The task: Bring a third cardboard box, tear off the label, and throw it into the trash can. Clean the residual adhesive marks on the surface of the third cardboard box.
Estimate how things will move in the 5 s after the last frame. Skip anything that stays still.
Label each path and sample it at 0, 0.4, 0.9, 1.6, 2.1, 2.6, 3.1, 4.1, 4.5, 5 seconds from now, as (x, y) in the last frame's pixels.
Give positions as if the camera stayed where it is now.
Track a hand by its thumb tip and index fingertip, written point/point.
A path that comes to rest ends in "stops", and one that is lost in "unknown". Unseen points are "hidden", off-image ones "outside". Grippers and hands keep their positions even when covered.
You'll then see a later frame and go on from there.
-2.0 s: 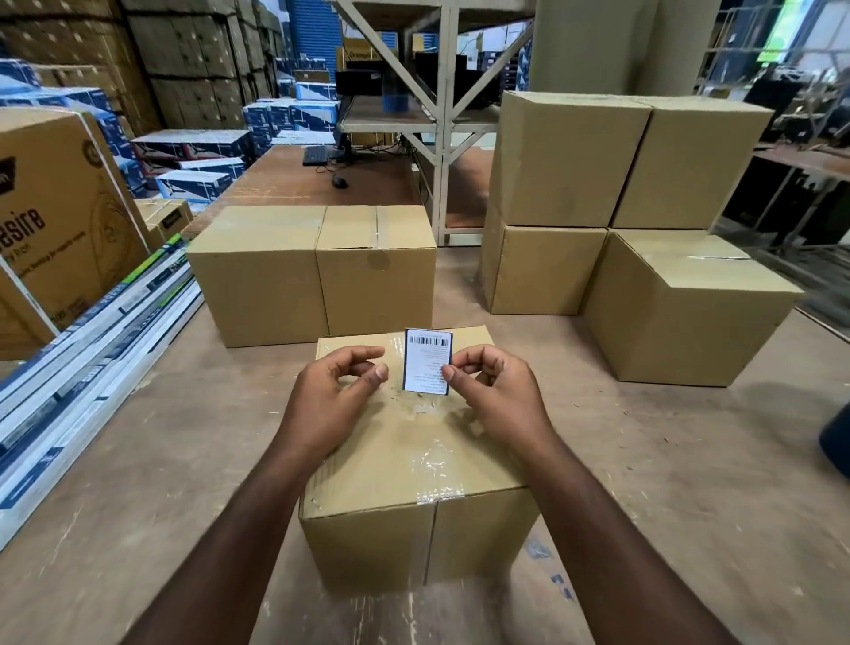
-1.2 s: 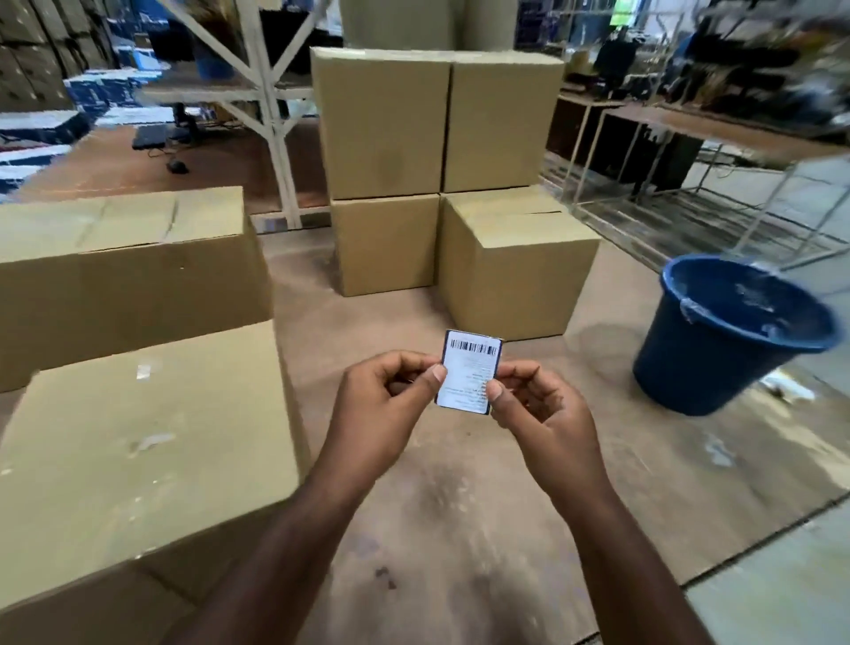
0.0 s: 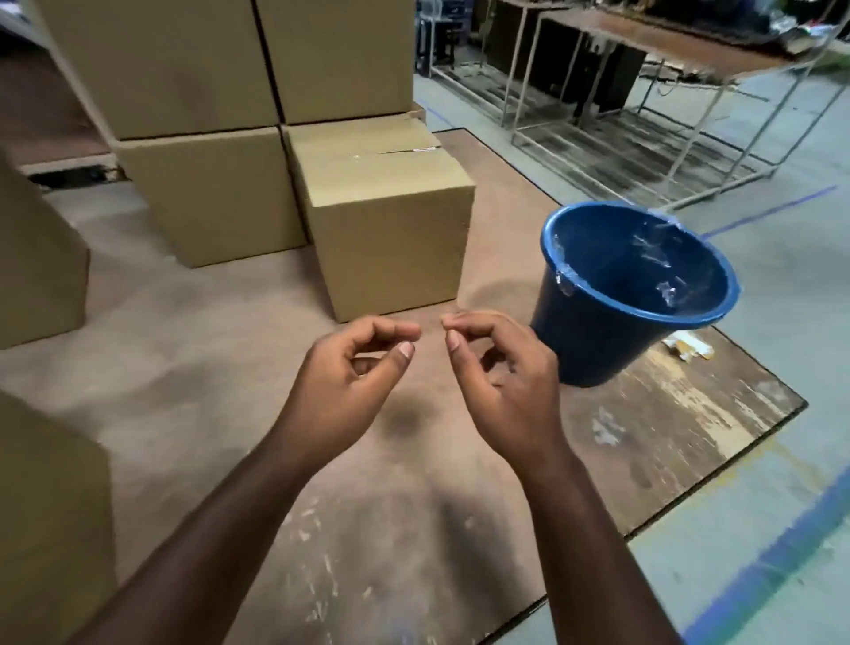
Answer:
left hand: (412, 344)/(421, 332) outside outside outside outside outside outside outside outside outside
right hand: (463, 336)/(459, 330) outside outside outside outside outside outside outside outside outside

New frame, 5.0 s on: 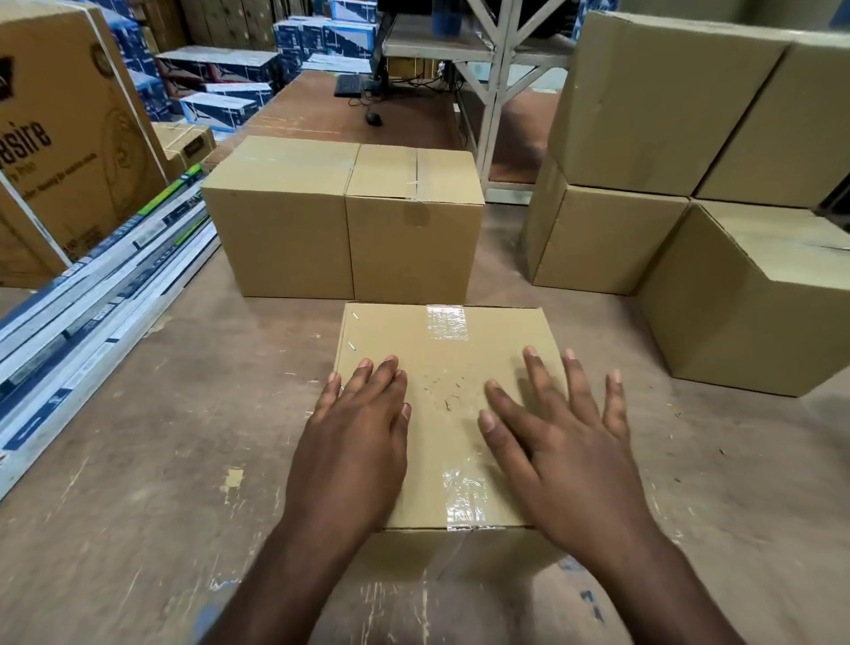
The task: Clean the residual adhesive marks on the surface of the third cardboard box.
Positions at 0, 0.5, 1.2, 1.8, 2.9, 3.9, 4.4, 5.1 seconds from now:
left hand: (400, 392)/(403, 354) (369, 396)/(380, 343) (355, 412)/(384, 365) (356, 406)/(371, 347) stops
right hand: (488, 419)/(484, 373) (483, 394)/(510, 343) (480, 375)/(495, 330) (424, 456)/(421, 386) (480, 414)/(474, 406) (465, 425)/(453, 417) (448, 409)/(437, 412) (418, 460)/(399, 400)

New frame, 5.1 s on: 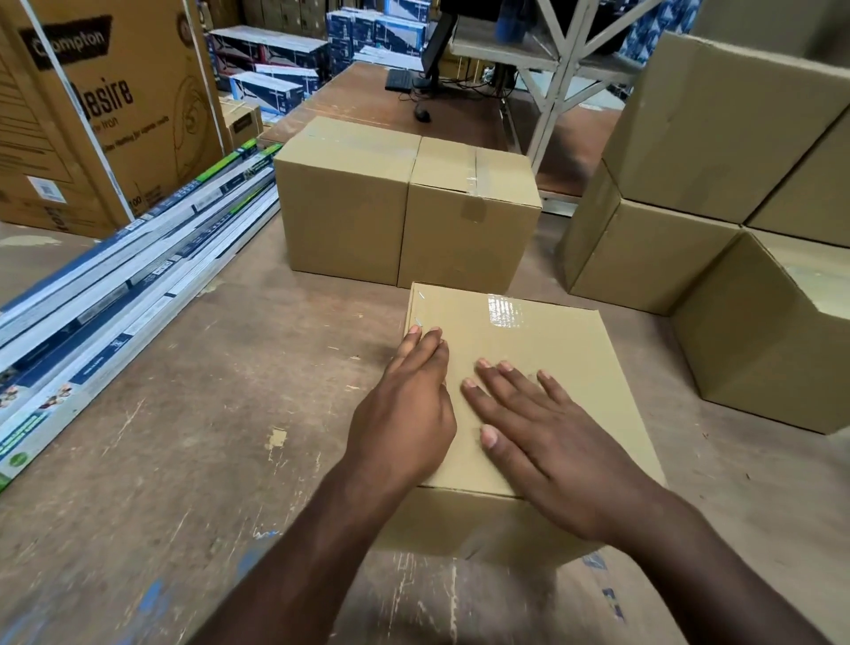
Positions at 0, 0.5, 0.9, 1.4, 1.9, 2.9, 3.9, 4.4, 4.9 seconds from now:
left hand: (432, 374)/(445, 328) (427, 371)/(441, 327) (422, 370)/(441, 326) (424, 370)/(441, 325) (425, 369)/(439, 324) (428, 366)/(440, 327) (429, 370)/(439, 328) (427, 368)/(439, 328) (410, 366)/(421, 324)
right hand: (494, 429)/(469, 375) (515, 384)/(512, 334) (486, 397)/(479, 341) (553, 412)/(524, 353) (517, 376)/(514, 361) (516, 379)/(515, 368) (557, 349)/(569, 362) (511, 440)/(482, 386) (494, 369)/(525, 324)

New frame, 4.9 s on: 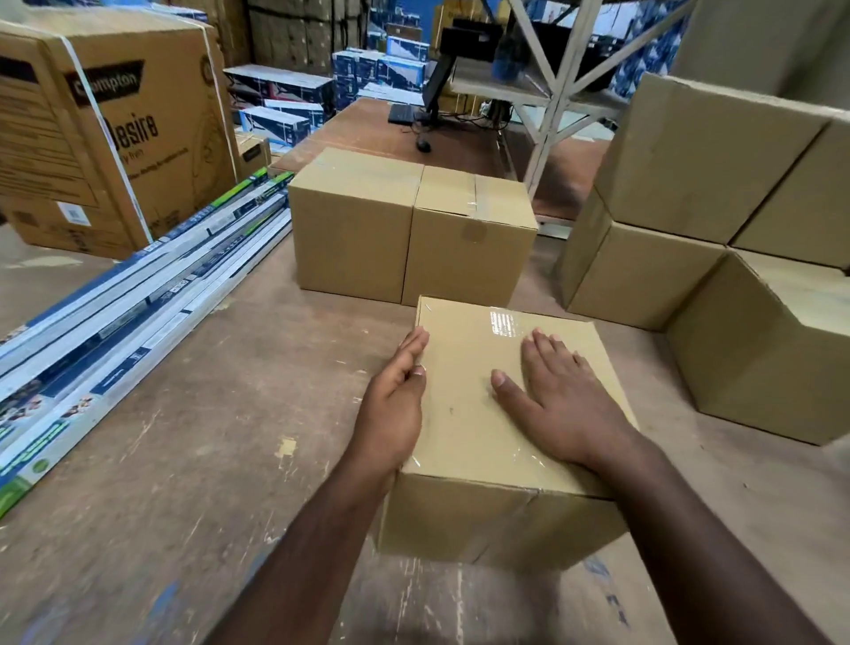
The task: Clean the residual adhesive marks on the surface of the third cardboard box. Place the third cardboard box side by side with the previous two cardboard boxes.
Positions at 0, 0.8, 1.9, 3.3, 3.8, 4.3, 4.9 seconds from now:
brown cardboard box: (503, 432) (503, 432) (435, 424) (321, 299) (323, 295) (318, 288) (318, 288)
left hand: (420, 372)/(430, 333) (414, 376)/(434, 342) (367, 434)/(330, 365) (268, 259)/(223, 283) (269, 251)/(230, 275) (260, 292)/(245, 287) (714, 379)/(722, 376)
right hand: (499, 374)/(526, 334) (582, 416)/(550, 380) (578, 432)/(562, 390) (377, 335)/(404, 258) (379, 329)/(402, 254) (412, 327)/(431, 289) (781, 402)/(798, 381)

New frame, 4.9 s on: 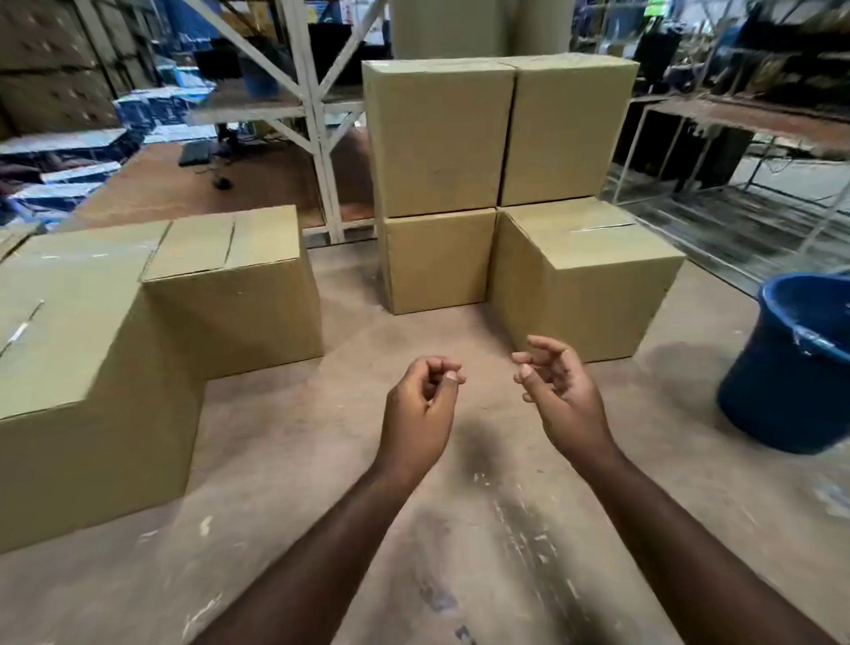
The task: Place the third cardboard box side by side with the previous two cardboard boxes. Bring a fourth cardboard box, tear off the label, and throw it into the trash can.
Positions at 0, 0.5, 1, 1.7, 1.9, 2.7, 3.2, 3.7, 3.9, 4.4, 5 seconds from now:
brown cardboard box: (584, 279) (545, 293) (516, 285) (406, 352) (395, 364) (412, 400) (412, 383) (405, 388) (411, 398) (387, 409) (383, 410)
white barcode label with blue back: hidden hidden hidden hidden hidden hidden hidden (410, 311) (423, 337) (408, 341) (401, 344)
left hand: (451, 377)/(456, 371) (590, 276)/(561, 242) (538, 300)/(525, 296) (373, 480)/(333, 476) (339, 494)/(343, 490) (338, 417)/(348, 415) (392, 387)/(344, 361) (390, 453)/(325, 421) (365, 410)/(315, 386) (305, 388)/(291, 401) (370, 408)/(380, 385)
right hand: (523, 369)/(528, 344) (646, 259)/(697, 237) (658, 277)/(677, 280) (459, 481)/(478, 453) (415, 502)/(428, 459) (477, 365)/(511, 349) (473, 353)/(491, 326) (482, 428)/(511, 380) (523, 369)/(524, 332) (490, 362)/(488, 376) (442, 317)/(462, 305)

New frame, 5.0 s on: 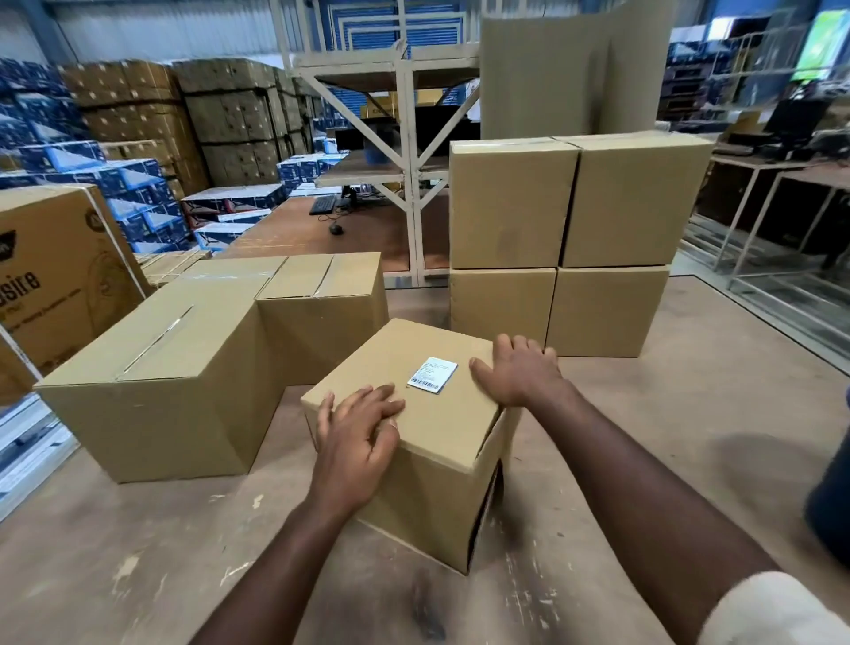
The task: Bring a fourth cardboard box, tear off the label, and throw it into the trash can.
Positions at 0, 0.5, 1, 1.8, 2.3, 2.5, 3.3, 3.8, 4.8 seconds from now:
brown cardboard box: (417, 436) (451, 444) (434, 463) (426, 488) stops
white barcode label with blue back: (432, 375) (450, 385) (431, 414) (413, 431) (411, 434) (411, 434) (413, 430) (412, 426) (502, 439)
left hand: (389, 420)/(405, 405) (381, 377)/(364, 390) (404, 381)/(392, 357) (413, 434)/(403, 397) (386, 420)/(391, 408) (387, 418)/(391, 408) (398, 415)/(392, 409) (383, 399)/(392, 411) (462, 424)/(469, 413)
right hand: (474, 358)/(499, 351) (517, 395)/(532, 381) (523, 412)/(550, 383) (497, 421)/(521, 435) (427, 405)/(426, 408) (426, 409)/(428, 412) (425, 405)/(423, 402) (423, 399)/(420, 399) (549, 443)/(544, 445)

